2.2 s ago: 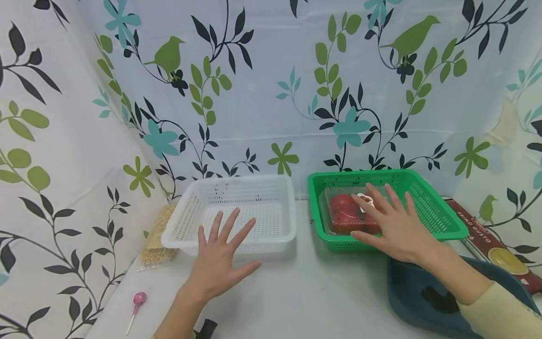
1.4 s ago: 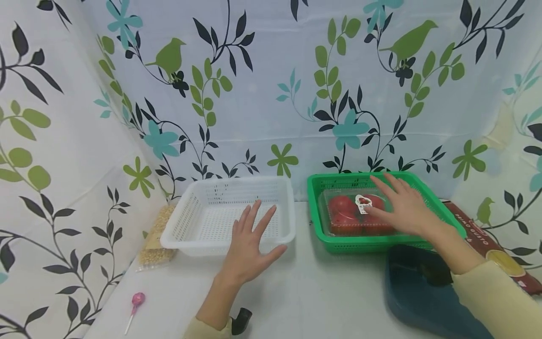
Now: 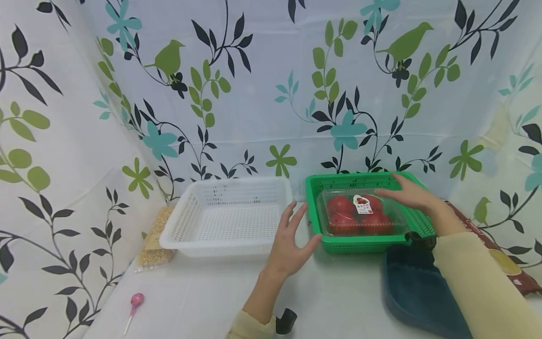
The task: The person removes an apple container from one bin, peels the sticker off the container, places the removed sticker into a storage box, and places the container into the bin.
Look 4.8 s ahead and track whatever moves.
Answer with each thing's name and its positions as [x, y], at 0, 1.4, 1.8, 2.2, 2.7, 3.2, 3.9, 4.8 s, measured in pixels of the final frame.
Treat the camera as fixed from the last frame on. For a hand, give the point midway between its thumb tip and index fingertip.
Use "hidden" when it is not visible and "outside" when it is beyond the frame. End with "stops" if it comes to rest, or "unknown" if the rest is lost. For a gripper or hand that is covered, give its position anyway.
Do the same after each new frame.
clear plastic container of red fruit: [362, 212] [362, 212] [361, 213] [362, 212] [363, 209] [365, 202] [365, 185] [337, 204]
white and red label sticker: [362, 204] [362, 204] [362, 205] [362, 203] [362, 201] [364, 191] [367, 172] [340, 189]
left hand: [310, 217] [323, 231] [322, 232] [322, 232] [323, 233] [323, 232] [324, 232] [312, 234]
right hand: [379, 182] [383, 200] [383, 205] [384, 202] [384, 197] [387, 188] [392, 175] [370, 186]

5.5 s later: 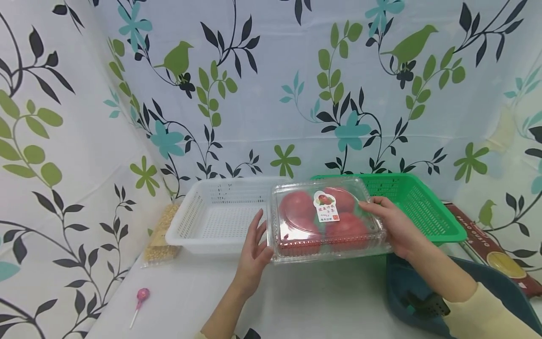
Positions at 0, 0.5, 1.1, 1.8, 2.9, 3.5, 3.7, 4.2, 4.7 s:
clear plastic container of red fruit: [325, 219] [314, 237] [306, 267] [305, 285] stops
white and red label sticker: [326, 206] [314, 224] [307, 254] [307, 274] stops
left hand: [264, 226] [254, 235] [246, 258] [250, 276] [254, 279] [248, 269] [251, 267] [266, 268] [271, 272]
right hand: [358, 200] [350, 214] [345, 245] [343, 266] [336, 272] [348, 256] [346, 246] [316, 238] [298, 252]

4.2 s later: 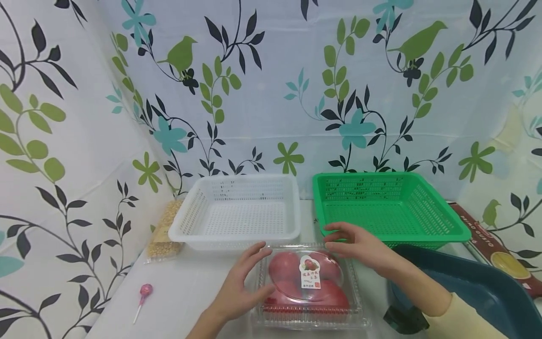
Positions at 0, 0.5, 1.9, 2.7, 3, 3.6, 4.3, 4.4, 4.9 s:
white and red label sticker: [310, 272] [310, 272] [310, 275] [312, 274] [315, 272] [311, 266] [329, 256] [333, 255] [367, 255]
left hand: [269, 267] [274, 271] [276, 273] stops
right hand: [320, 237] [302, 251] [303, 260] [305, 257] [307, 256] [307, 250] [326, 244] [330, 243] [361, 240]

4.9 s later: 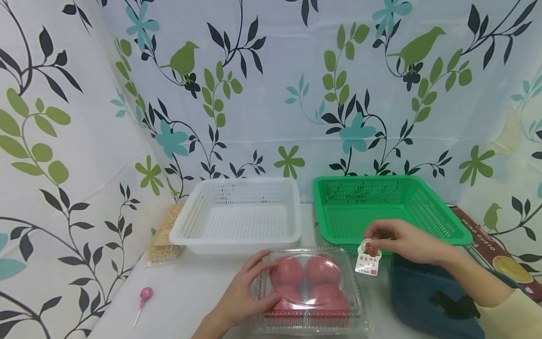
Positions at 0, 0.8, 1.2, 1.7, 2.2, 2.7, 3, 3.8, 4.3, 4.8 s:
white and red label sticker: [368, 258] [408, 270] [414, 281] [411, 287] stops
right hand: [362, 243] [403, 256] [410, 266] [405, 273] [406, 275] [406, 274] [408, 269] [382, 248] [356, 254] [348, 260]

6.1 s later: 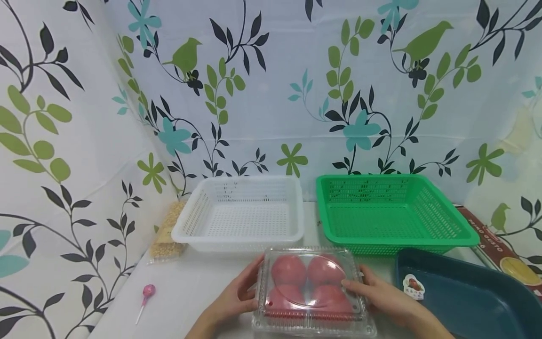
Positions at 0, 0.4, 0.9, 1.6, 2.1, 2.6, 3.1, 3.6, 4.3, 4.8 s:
clear plastic container of red fruit: [310, 288] [309, 288] [310, 286] [309, 283] [309, 276] [307, 272] [304, 253] [286, 226] [262, 198] [252, 194]
left hand: [260, 274] [258, 273] [255, 269] [251, 263] [250, 261] [245, 256] [232, 250] [209, 249] [191, 240] [191, 237]
right hand: [344, 272] [343, 273] [345, 271] [350, 267] [352, 260] [351, 255] [348, 239] [327, 214] [294, 188] [281, 182]

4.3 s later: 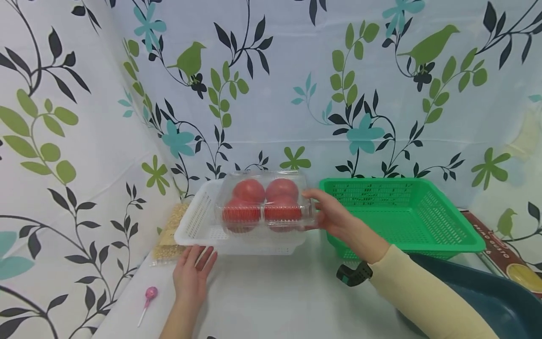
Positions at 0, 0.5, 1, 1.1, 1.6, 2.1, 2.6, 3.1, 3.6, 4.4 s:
clear plastic container of red fruit: [265, 202] [255, 197] [247, 204] [245, 204] [244, 210] [241, 211] stops
right hand: [297, 191] [284, 185] [267, 190] [265, 191] [263, 195] [263, 199] [263, 201] [266, 202] [268, 199] unknown

